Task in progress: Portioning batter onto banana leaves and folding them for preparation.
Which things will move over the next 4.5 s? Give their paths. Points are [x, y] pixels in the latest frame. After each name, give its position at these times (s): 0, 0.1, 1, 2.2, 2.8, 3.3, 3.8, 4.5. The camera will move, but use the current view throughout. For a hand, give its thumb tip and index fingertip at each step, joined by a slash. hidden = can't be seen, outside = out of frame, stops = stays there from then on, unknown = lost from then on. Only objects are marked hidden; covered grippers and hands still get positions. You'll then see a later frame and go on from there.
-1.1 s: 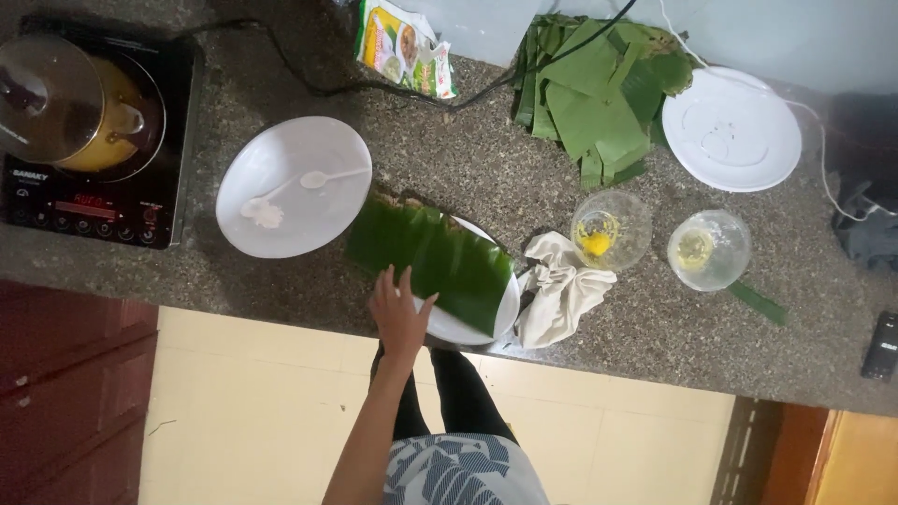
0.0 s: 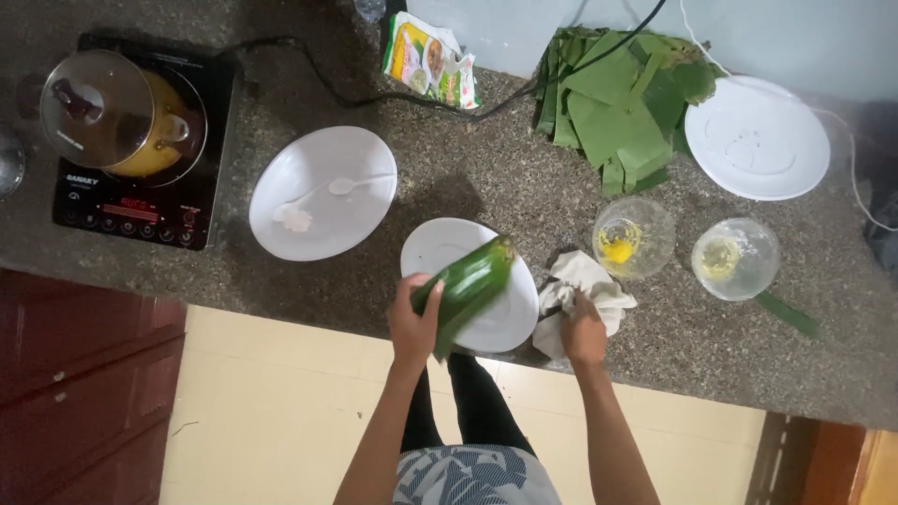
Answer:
large glossy banana leaf: [463, 292] [474, 300] [483, 287] [472, 289] [474, 194] [471, 173] stops
white cloth: [579, 299] [579, 304] [461, 270] [520, 273] [561, 302] [567, 297] [565, 300] [565, 319]
small square banana leaf: hidden hidden hidden hidden hidden [601, 123] [589, 118] [470, 286]
left hand: [441, 281]/[430, 273] [438, 272]/[424, 266] [441, 284]/[415, 253] [441, 280]/[425, 268] [441, 185]/[420, 174] [573, 162]/[595, 142] [558, 132]/[554, 129] [446, 277]/[437, 271]
right hand: [569, 318]/[579, 292] [578, 322]/[583, 304] [451, 303]/[447, 270] [530, 285]/[523, 264] [569, 295]/[573, 285] [559, 308]/[564, 286] [558, 309]/[564, 290] [567, 323]/[569, 307]

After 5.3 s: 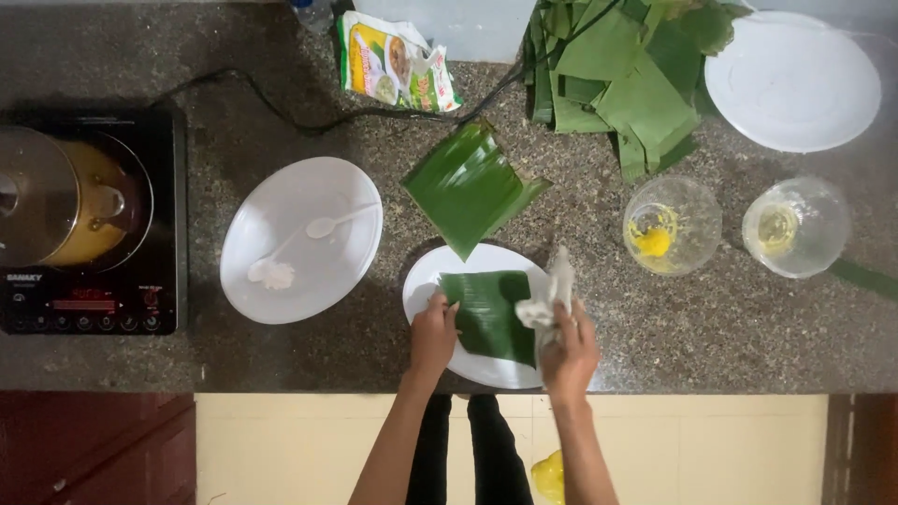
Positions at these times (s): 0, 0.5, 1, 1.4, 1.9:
white cloth: [550, 299] [524, 282] [625, 372] [470, 290] [560, 282]
small square banana leaf: [490, 314] [482, 310] [495, 324] [509, 310] [497, 311]
left hand: [455, 303]/[451, 313] [451, 302]/[451, 315] [459, 352]/[473, 352] [457, 348]/[474, 327] [477, 335]/[477, 316]
right hand: [551, 331]/[541, 302] [533, 326]/[521, 308] [651, 382]/[655, 370] [473, 324]/[464, 303] [570, 309]/[562, 293]

